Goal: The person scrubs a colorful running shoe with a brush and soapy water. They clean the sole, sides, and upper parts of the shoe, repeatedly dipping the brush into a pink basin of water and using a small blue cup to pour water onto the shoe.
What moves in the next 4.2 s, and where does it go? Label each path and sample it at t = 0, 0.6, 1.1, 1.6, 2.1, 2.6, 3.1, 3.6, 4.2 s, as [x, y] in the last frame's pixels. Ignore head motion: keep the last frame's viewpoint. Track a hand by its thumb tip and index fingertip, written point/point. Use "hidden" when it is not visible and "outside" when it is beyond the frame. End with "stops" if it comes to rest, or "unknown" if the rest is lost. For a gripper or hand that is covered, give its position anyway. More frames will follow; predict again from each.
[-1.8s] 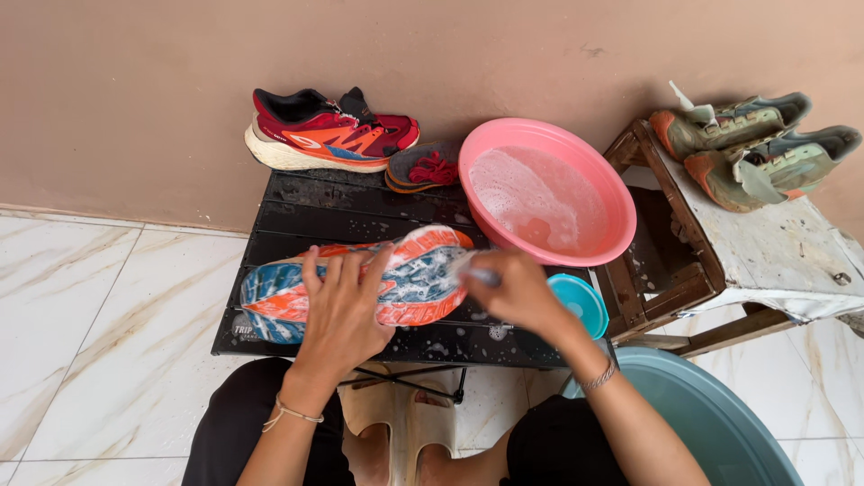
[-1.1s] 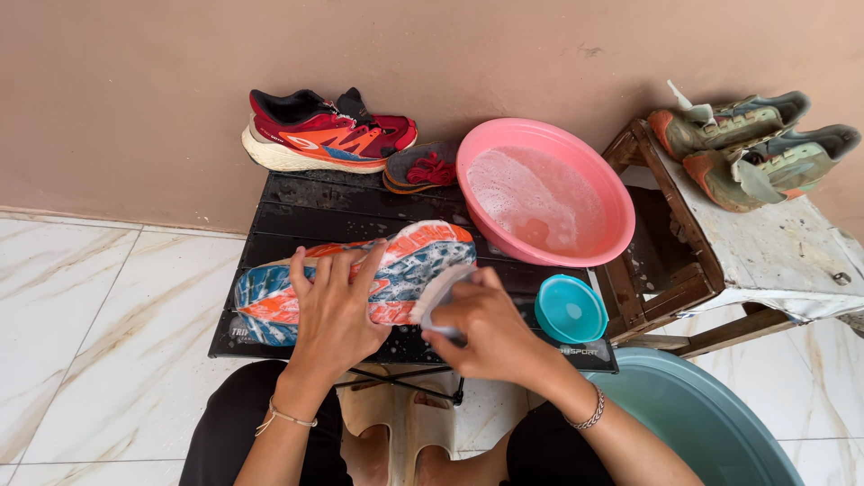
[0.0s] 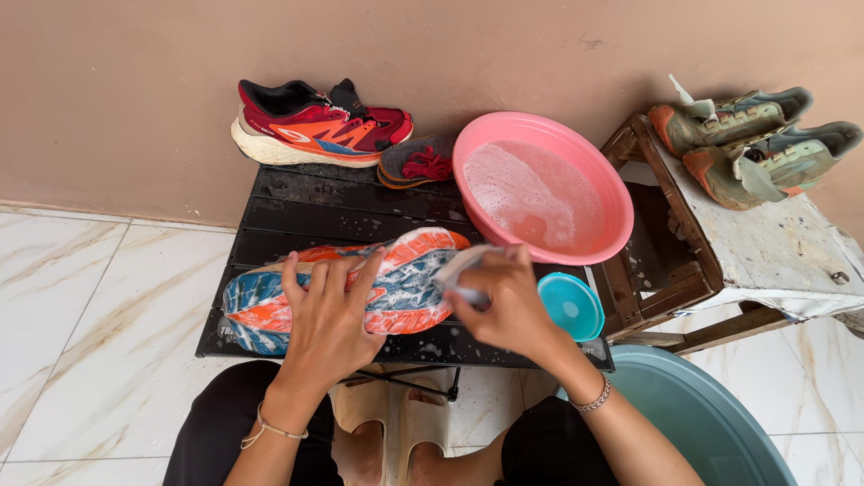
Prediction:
pale handled scrub brush: [464, 274] [482, 259] [496, 248] [487, 282] [492, 280] [478, 260] [459, 280] [481, 259] [494, 257]
left hand: [368, 324]/[379, 255] [370, 328]/[390, 262] [371, 327]/[387, 257] [360, 324]/[384, 260] [362, 320]/[384, 259] [411, 313]/[392, 262] [410, 307]/[402, 260] [404, 298]/[400, 250] [403, 296]/[393, 247]
right hand: [444, 296]/[468, 306] [465, 268]/[484, 276] [485, 243]/[493, 257] [474, 269]/[486, 275] [478, 265]/[489, 271] [474, 251]/[477, 257] [441, 272]/[454, 287] [474, 250]/[482, 264] [471, 256]/[485, 279]

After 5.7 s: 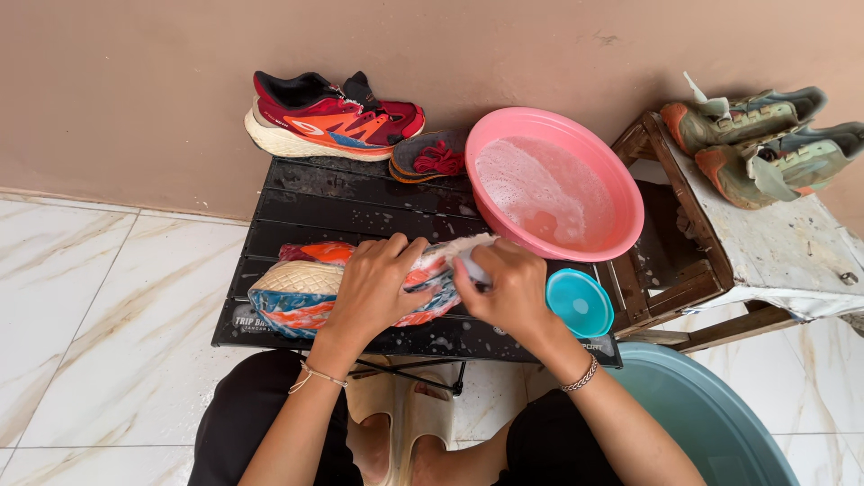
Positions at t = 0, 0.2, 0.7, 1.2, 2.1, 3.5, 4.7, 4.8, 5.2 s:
red, orange and blue running shoe: [358, 286] [362, 285] [364, 283] [361, 273] [364, 266] [374, 266] stops
pale handled scrub brush: [474, 263] [448, 285] [497, 248] [475, 265] [493, 285] hidden [510, 285] [510, 285] [499, 281]
small blue plastic cup: [579, 304] [579, 304] [579, 304] [579, 304] [579, 304] [526, 274] [565, 283] [564, 283] [571, 292]
left hand: [429, 293]/[425, 245] [424, 293]/[426, 250] [440, 316]/[438, 252] [420, 330]/[434, 233] [415, 309]/[429, 228] [419, 322]/[449, 248] [405, 319]/[425, 232] [404, 321]/[420, 231] [401, 320]/[418, 228]
right hand: [454, 263]/[478, 278] [425, 302]/[449, 312] [484, 247]/[492, 257] [453, 270]/[459, 275] [485, 277]/[498, 279] [513, 309]/[508, 298] [537, 311]/[545, 305] [537, 303]/[540, 298] [495, 285]/[484, 259]

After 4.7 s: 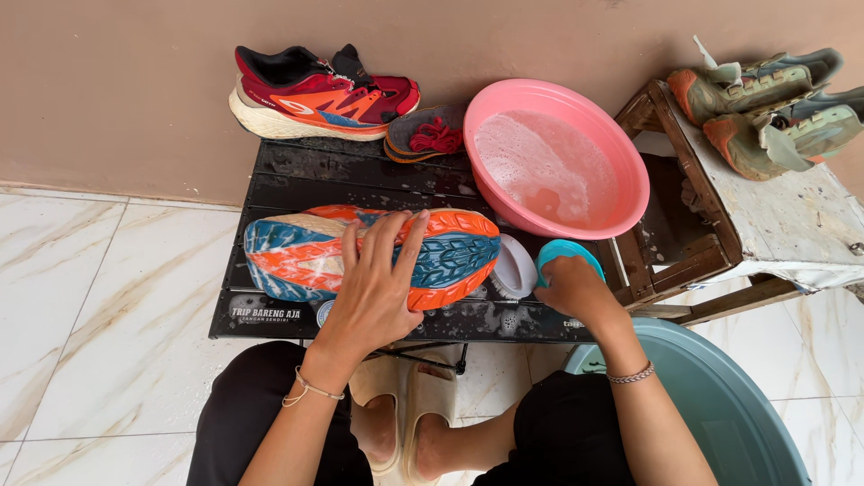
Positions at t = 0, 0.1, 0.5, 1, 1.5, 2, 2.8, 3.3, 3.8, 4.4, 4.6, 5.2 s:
red, orange and blue running shoe: [371, 257] [371, 255] [372, 251] [370, 248] [367, 251] [362, 251] [392, 242] [386, 228] [384, 235] [385, 228] [380, 224] [370, 220]
pale handled scrub brush: [513, 267] [513, 267] [503, 264] [485, 259] [487, 254] [515, 241] [501, 262] [492, 275] [501, 268] [521, 274] [508, 286] [513, 279]
left hand: [407, 305]/[426, 215] [406, 307]/[422, 214] [403, 306]/[420, 212] [405, 305]/[425, 212] [412, 304]/[430, 213] [403, 302]/[412, 209] [445, 301]/[427, 238] [439, 280]/[459, 258] [440, 286]/[461, 278] [454, 272]/[475, 262] [451, 272]/[468, 255] [433, 271]/[451, 249]
right hand: [541, 294]/[549, 287] [541, 285]/[544, 281] [499, 269]/[487, 242] [468, 280]/[485, 277] [474, 273]/[487, 281] [499, 252]/[512, 259] [469, 282]/[493, 232] [475, 289]/[469, 230] [503, 255]/[514, 266] [526, 252]/[542, 289] [510, 267]/[532, 303] [521, 261]/[531, 293]

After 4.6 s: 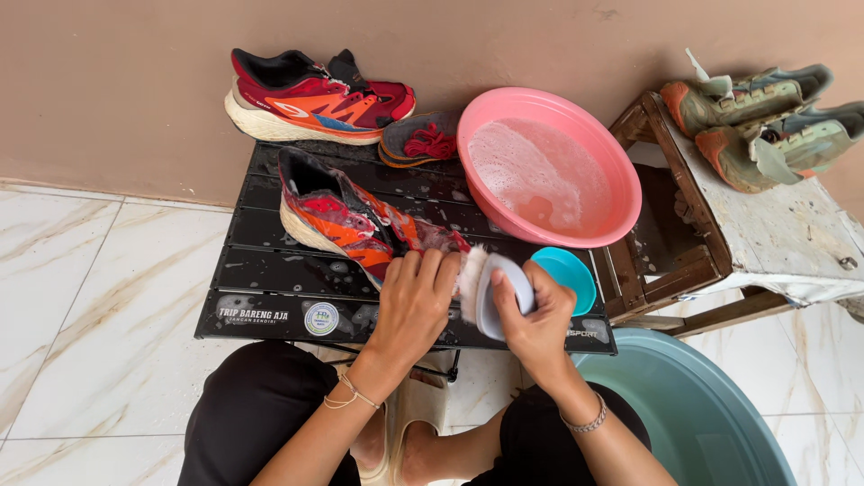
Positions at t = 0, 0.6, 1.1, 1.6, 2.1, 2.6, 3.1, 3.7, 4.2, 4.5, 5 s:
red, orange and blue running shoe: [369, 227] [359, 223] [358, 226] [352, 227] [360, 236] [361, 235] [355, 225] [348, 230] [350, 227] [348, 218] [345, 225]
pale handled scrub brush: [494, 292] [500, 284] [483, 285] [484, 307] [484, 307] [484, 307] [477, 298] [485, 276] [466, 286] [489, 276] [436, 279]
left hand: [439, 277]/[455, 260] [421, 275]/[438, 253] [427, 288]/[446, 263] [412, 289]/[428, 271] [435, 295]/[453, 279] [436, 305]/[449, 273] [440, 292]/[442, 260] [433, 296]/[432, 271] [425, 296]/[436, 275] [424, 278]/[428, 256] [423, 292]/[427, 265]
right hand: [497, 272]/[518, 309] [507, 266]/[517, 299] [487, 263]/[502, 296] [548, 255]/[554, 272] [493, 268]/[475, 277] [535, 246]/[523, 260] [478, 283]/[484, 271] [508, 286]/[515, 292] [489, 297]/[492, 314] [495, 269]/[498, 288] [492, 296]/[491, 287]

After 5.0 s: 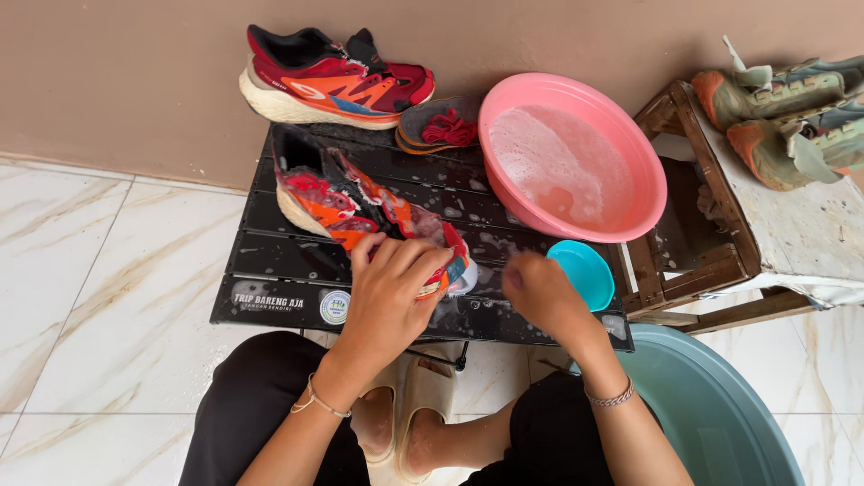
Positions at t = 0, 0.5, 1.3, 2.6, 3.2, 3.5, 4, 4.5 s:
right hand: [510, 288]/[509, 279] [510, 304]/[506, 299] [481, 297]/[466, 290] [471, 286]/[453, 303] stops

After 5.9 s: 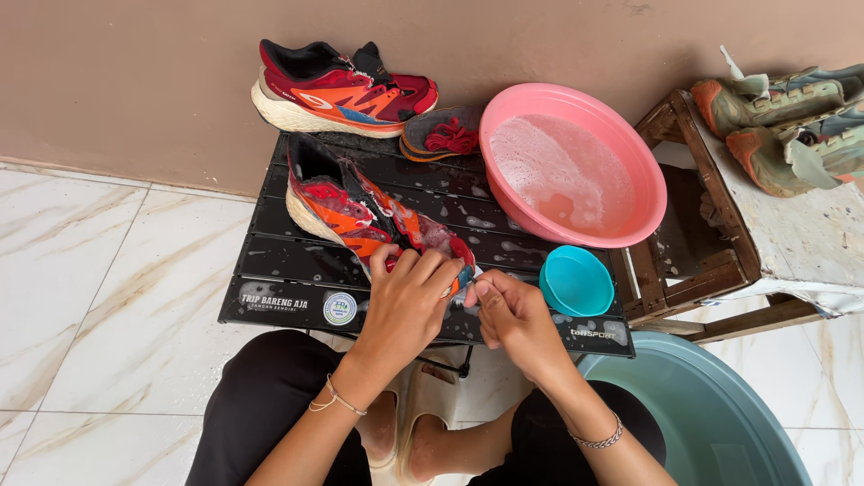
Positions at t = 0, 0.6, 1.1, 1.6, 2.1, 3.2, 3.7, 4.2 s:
pale handled scrub brush: [477, 273] [477, 273] [477, 273] [477, 273] [477, 273] [477, 273] [538, 246] [563, 186]
thin small pick: hidden hidden hidden [464, 303] hidden hidden hidden [510, 259]
left hand: [442, 287]/[461, 266] [442, 288]/[460, 268] [442, 290]/[462, 269] [443, 295]/[461, 277] [442, 295]/[461, 274] [436, 303]/[458, 280] [436, 309]/[461, 285] [455, 300]/[466, 274]
right hand: [483, 282]/[463, 306] [476, 290]/[463, 311] [477, 287]/[463, 309] [489, 269]/[472, 298] [478, 287]/[463, 304] [486, 248]/[479, 240] [532, 231]/[543, 222] [555, 188]/[566, 178]

